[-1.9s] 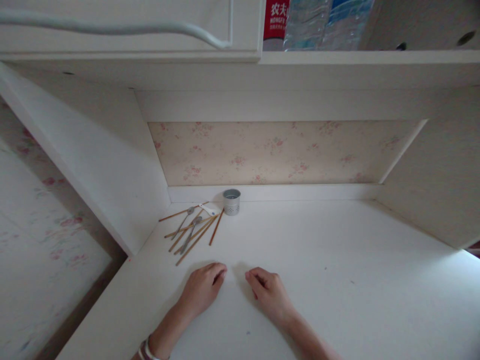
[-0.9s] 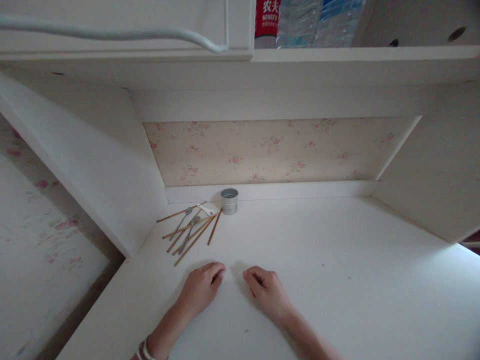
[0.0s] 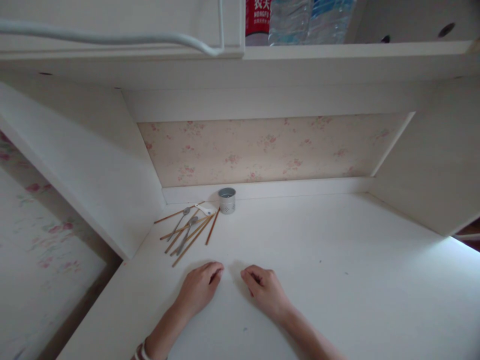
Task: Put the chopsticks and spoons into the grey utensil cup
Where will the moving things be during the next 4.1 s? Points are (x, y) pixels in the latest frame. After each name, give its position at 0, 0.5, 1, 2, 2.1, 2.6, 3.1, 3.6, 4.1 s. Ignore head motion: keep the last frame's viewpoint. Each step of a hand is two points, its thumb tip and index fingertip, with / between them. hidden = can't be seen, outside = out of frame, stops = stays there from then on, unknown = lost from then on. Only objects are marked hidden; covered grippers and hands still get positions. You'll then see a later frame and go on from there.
white ceramic spoon: (205, 209) (205, 209) (205, 209) (214, 226) (216, 231) (223, 265) (228, 281) (227, 285) (227, 285)
wooden chopstick: hidden hidden hidden hidden hidden (217, 255) (162, 293) (201, 316) (201, 316)
dark wooden chopstick: (213, 226) (213, 226) (213, 226) (216, 218) (216, 219) (216, 230) (216, 233) (215, 232) (215, 251)
wooden chopstick: hidden hidden hidden hidden hidden hidden (204, 251) (189, 281) hidden
long thin metal spoon: (179, 223) (179, 223) (179, 223) (158, 255) (158, 264) (150, 296) (146, 305) hidden hidden
large metal spoon: (187, 233) (187, 233) (186, 243) (185, 268) (186, 278) (184, 294) (183, 315) (180, 344) (180, 344)
left hand: (219, 271)/(225, 272) (219, 270)/(225, 272) (222, 230)/(214, 212) (210, 234)/(208, 224) (210, 239)/(208, 229) (211, 269)/(213, 257) (220, 287)/(218, 267) (218, 236)/(221, 230) (218, 256)/(223, 253)

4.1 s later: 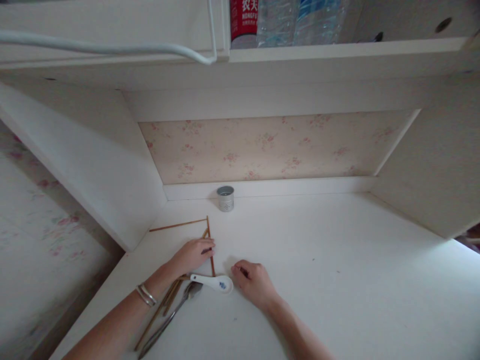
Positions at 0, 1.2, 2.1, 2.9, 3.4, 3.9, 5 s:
grey utensil cup: (226, 198) (226, 198) (226, 198) (226, 198) (225, 199) (245, 226) (255, 260)
white ceramic spoon: (214, 282) (211, 293) (217, 288) stops
wooden chopstick: (179, 224) (179, 224) (194, 248) (192, 265) stops
dark wooden chopstick: (211, 246) (207, 269) stops
wooden chopstick: hidden (194, 245) (184, 277) stops
left hand: (213, 251)/(218, 248) (211, 254)/(215, 256) (192, 245)/(195, 250) (187, 257)/(194, 257) (179, 260)/(184, 262) (167, 254)/(171, 256) (178, 256)/(181, 258)
right hand: (235, 267)/(233, 278) (227, 283)/(225, 291) (231, 272)/(226, 274) (227, 230)/(229, 219) (224, 201)/(227, 200) (251, 232)/(251, 230) (285, 254)/(281, 256)

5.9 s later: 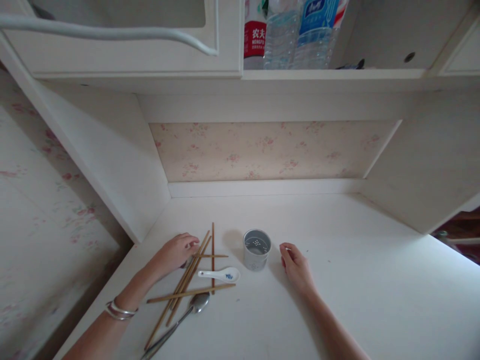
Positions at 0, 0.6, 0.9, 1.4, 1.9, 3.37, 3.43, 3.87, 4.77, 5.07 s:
wooden chopstick: (197, 256) (209, 224) (230, 201) (254, 218) (255, 223) stops
wooden chopstick: (191, 292) (191, 292) (191, 292) (191, 292) (191, 292) (181, 295) (181, 294) (158, 293) (275, 219) (265, 225)
left hand: (197, 245)/(199, 247) (211, 226)/(214, 228) (238, 197)/(235, 191) (262, 211)/(259, 211) (263, 222)/(262, 222) (263, 265)/(247, 239) (263, 265)/(248, 239) (263, 266)/(250, 242) stops
right hand: (281, 247)/(278, 249) (281, 248)/(277, 249) (281, 248)/(276, 250) (281, 247)/(276, 249) (281, 247)/(275, 250) (195, 295)/(199, 295) (195, 295)/(199, 295) (176, 299)/(182, 297) (274, 214)/(271, 214) (265, 221)/(261, 223)

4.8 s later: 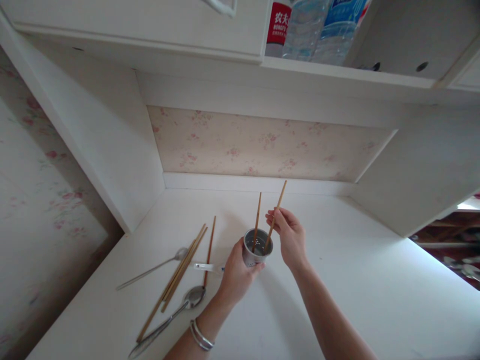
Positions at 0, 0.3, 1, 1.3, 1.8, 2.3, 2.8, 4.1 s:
wooden chopstick: (275, 215) (264, 221) (260, 221) (259, 221) (264, 220) stops
dark wooden chopstick: (210, 251) (210, 251) (210, 251) (210, 251) (210, 251) (210, 251) (212, 249) (260, 204)
left hand: (263, 264)/(254, 237) (262, 263)/(252, 236) (262, 264)/(252, 237) (262, 264)/(252, 236) (264, 263)/(256, 236) (261, 266)/(257, 241) (215, 244)/(209, 247) (258, 205)/(258, 207)
right hand: (277, 210)/(273, 210) (266, 216)/(261, 219) (261, 219)/(256, 222) (260, 220)/(256, 223) (271, 230)/(263, 223) (253, 262)/(257, 234) (252, 258)/(258, 233) (253, 257)/(258, 233)

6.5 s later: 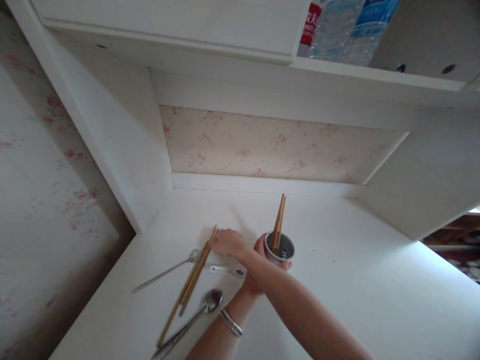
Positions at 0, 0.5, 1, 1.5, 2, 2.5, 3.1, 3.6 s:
wooden chopstick: (199, 271) (200, 270) (205, 269) (220, 226) (308, 209) (308, 225) (286, 226) (286, 227)
right hand: (213, 243)/(216, 244) (215, 240)/(218, 238) (214, 238)/(216, 237) (228, 206)/(224, 216) (315, 201)/(309, 214) (314, 212)/(311, 221) (290, 220)/(287, 227) (289, 226)/(284, 227)

